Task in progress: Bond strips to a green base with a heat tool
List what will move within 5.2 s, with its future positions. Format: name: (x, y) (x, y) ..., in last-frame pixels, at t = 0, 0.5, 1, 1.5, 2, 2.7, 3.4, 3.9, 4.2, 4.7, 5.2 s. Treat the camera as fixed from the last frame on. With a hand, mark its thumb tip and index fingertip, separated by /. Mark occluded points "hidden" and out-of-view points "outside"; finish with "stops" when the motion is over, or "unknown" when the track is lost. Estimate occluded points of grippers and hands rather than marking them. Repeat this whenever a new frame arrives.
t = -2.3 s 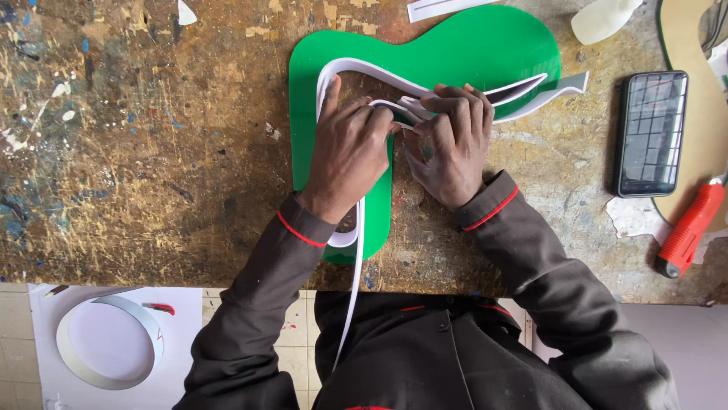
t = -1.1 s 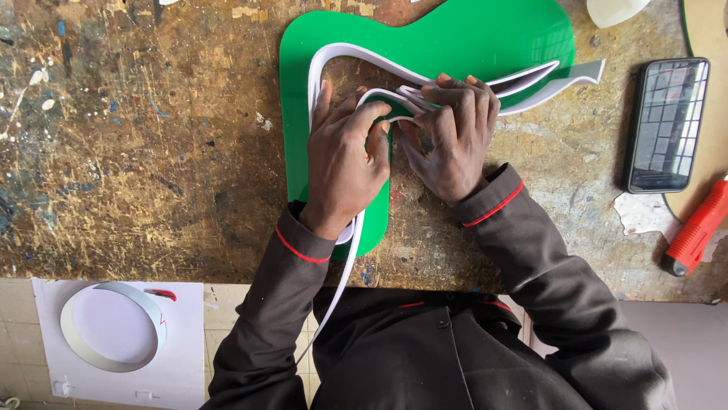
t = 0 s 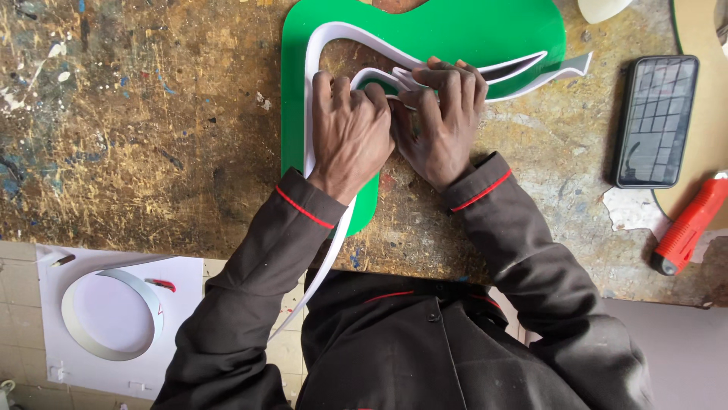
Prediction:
green curved base with white edging: (407, 34) (407, 34) (407, 34) (407, 34) (407, 34) (407, 34) (407, 34) (407, 34) (407, 34) (291, 98) (291, 107)
left hand: (372, 113)/(371, 114) (379, 111)/(372, 117) (368, 114)/(367, 126) (371, 93)/(372, 94) (368, 101)/(377, 89) (370, 126)/(371, 102) (361, 124)/(369, 104) (358, 115)/(365, 103) (355, 90)/(366, 86) (388, 88)/(392, 70) (367, 100)/(399, 67)
right hand: (397, 97)/(405, 99) (398, 95)/(408, 100) (395, 97)/(401, 94) (419, 104)/(400, 95) (400, 94)/(406, 97) (397, 92)/(405, 96) (415, 111)/(405, 94) (434, 111)/(429, 108) (421, 100)/(425, 104) (427, 103)/(428, 102) (420, 101)/(417, 91)

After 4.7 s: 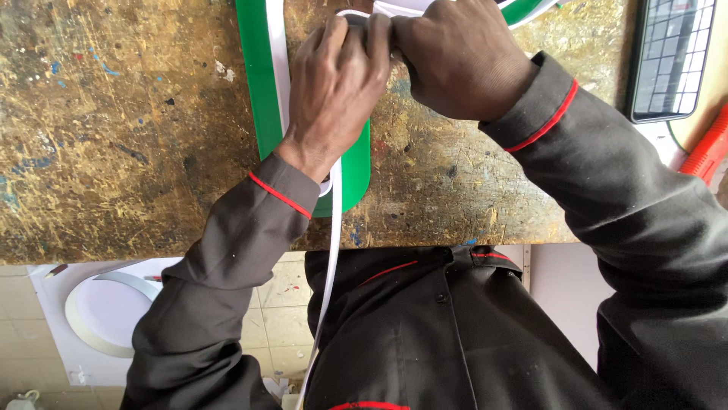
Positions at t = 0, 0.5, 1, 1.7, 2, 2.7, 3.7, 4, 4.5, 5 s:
green curved base with white edging: (259, 63) (262, 74) (260, 69) (260, 69) (260, 69) (260, 69) (257, 33) (254, 23) stops
long white strip: (337, 182) (338, 187) (336, 172) (336, 173) (337, 168) (347, 158) (358, 144) (357, 164) (351, 165) (351, 165)
left hand: (374, 37)/(377, 12) (350, 55)/(384, 8) (355, 25)/(375, 8) (344, 61)/(374, 36) (344, 56)/(371, 31) (352, 43)/(353, 43) (344, 46)/(371, 14) (351, 66)/(379, 0) (350, 67)/(375, 14) (344, 41)/(363, 14)
right hand: (420, 50)/(421, 49) (413, 49)/(408, 36) (394, 72)/(401, 51) (393, 37)/(401, 56) (380, 38)/(399, 54) (382, 40)/(394, 44) (390, 23)/(412, 35) (396, 20)/(412, 32) (431, 29)/(402, 19) (433, 43)/(394, 15)

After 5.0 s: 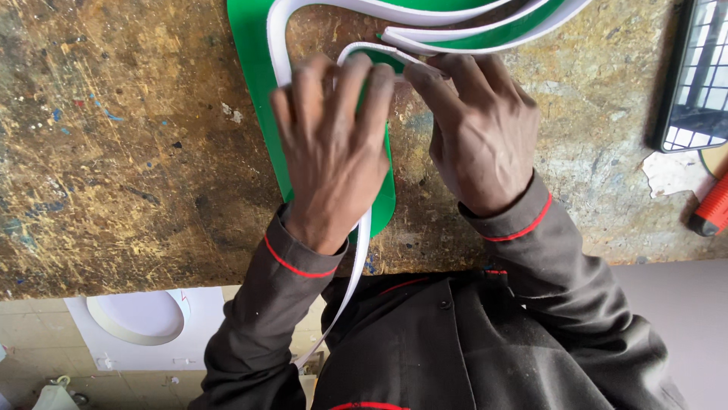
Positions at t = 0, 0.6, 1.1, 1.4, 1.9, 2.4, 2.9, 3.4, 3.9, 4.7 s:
green curved base with white edging: (256, 74) (260, 88) (260, 88) (260, 88) (260, 88) (260, 88) (260, 88) (265, 89) (263, 84) (260, 81)
long white strip: (365, 225) (358, 208) (355, 203) (355, 199) (360, 198) (362, 200) (369, 200) (370, 203) (370, 205) (368, 216)
left hand: (355, 95)/(375, 74) (341, 77)/(363, 72) (354, 60)/(367, 65) (368, 58)/(380, 59) (353, 66)/(404, 14) (364, 65)/(401, 38) (366, 75)/(405, 55) (368, 76)/(404, 47) (389, 64)/(381, 93) (386, 76)/(389, 91)
right hand: (449, 97)/(408, 70) (437, 95)/(388, 54) (434, 80)/(398, 67) (416, 78)/(398, 64) (417, 78)/(404, 74) (408, 79)/(402, 70) (404, 81)/(404, 69) (403, 81)/(406, 70) (408, 78)/(412, 71) (407, 76)/(409, 75)

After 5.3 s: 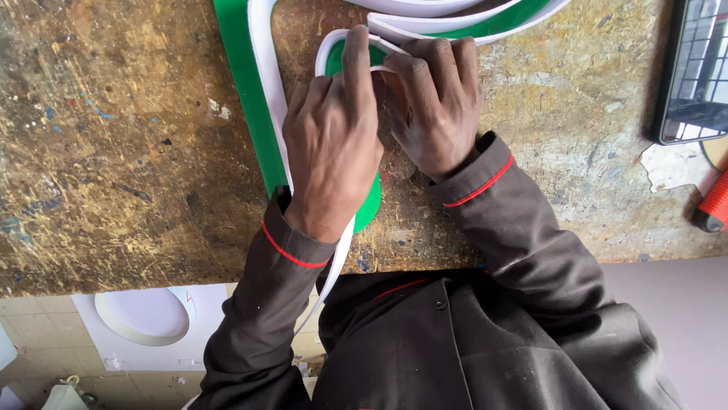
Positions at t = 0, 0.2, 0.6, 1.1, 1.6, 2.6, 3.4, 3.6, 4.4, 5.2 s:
green curved base with white edging: (246, 80) (248, 84) (248, 84) (248, 84) (249, 90) outside outside outside (399, 8) (417, 17)
long white strip: (347, 233) (350, 244) (353, 213) (359, 203) (360, 202) (320, 75) (318, 70) (320, 69) (330, 79) (329, 83)
left hand: (344, 88)/(358, 29) (351, 88)/(363, 21) (342, 93)/(354, 12) (357, 79)/(361, 12) (346, 105)/(348, 16) (316, 142)/(308, 92) (313, 161)/(303, 86) (312, 158)/(305, 85) (314, 140)/(312, 71) (310, 137)/(323, 83)
right hand: (383, 67)/(392, 67) (394, 67)/(393, 71) (396, 60)/(407, 79) (388, 59)/(408, 79) (391, 55)/(399, 74) (352, 76)/(343, 68) (367, 78)/(338, 66) (367, 76)/(340, 65) (354, 76)/(347, 72) (343, 71)/(351, 83)

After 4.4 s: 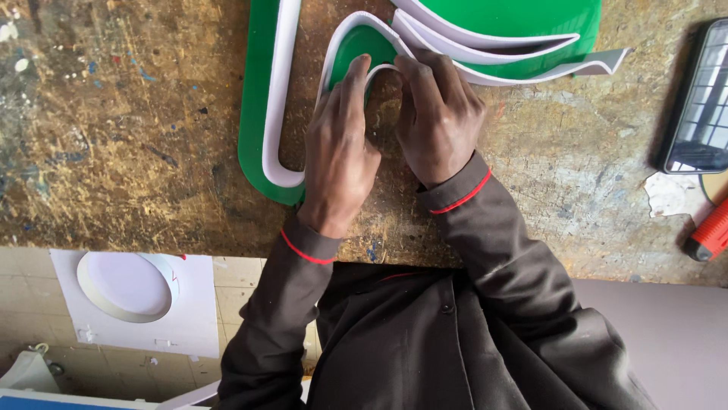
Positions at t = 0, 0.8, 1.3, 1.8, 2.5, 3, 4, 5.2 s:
green curved base with white edging: (455, 11) (472, 22) (472, 22) (472, 22) (472, 22) (472, 22) outside outside
long white strip: (379, 68) (374, 65) (376, 60) (379, 59) (388, 59) (391, 56) (382, 60) (339, 149)
left hand: (349, 125)/(364, 58) (348, 121)/(373, 71) (352, 104)/(376, 64) (359, 96)/(374, 51) (351, 106)/(369, 38) (355, 105)/(372, 39) (363, 95)/(377, 45) outside
right hand: (403, 68)/(397, 64) (395, 61)/(400, 74) (398, 63)/(400, 72) (402, 69)/(396, 63) (409, 73)/(393, 70) (408, 70)/(397, 74) (411, 78)/(386, 53) outside

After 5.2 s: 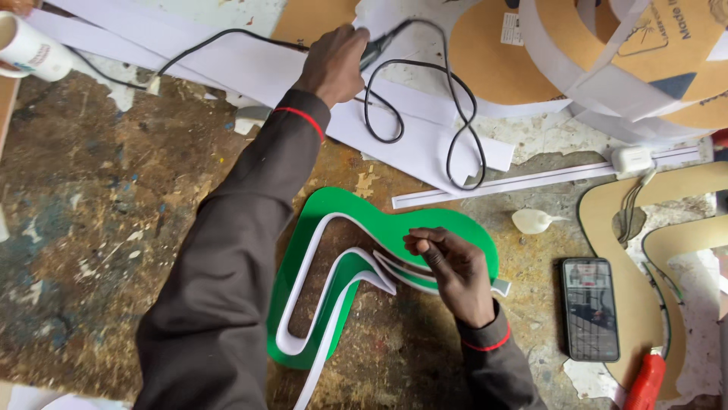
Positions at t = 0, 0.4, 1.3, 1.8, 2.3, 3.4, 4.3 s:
long white strip: (337, 313) (337, 313) (377, 268) (387, 276) (397, 272) (381, 278) (381, 286)
black corded heat tongs: (366, 55) (461, 208) (405, 305) (362, 277) (354, 286) (502, 154) (370, 160)
left hand: (346, 66)/(360, 45) (439, 251)/(471, 208) (353, 275)/(346, 282) (350, 284)/(347, 270) (352, 252)/(354, 263) (348, 280)/(359, 267) (352, 269)/(365, 264)
right hand: (419, 244)/(409, 236) (471, 271)/(453, 191) (415, 335)/(421, 283) (383, 319)/(387, 275) (375, 328)/(383, 283) (568, 149)/(550, 122) (447, 249)/(440, 247)

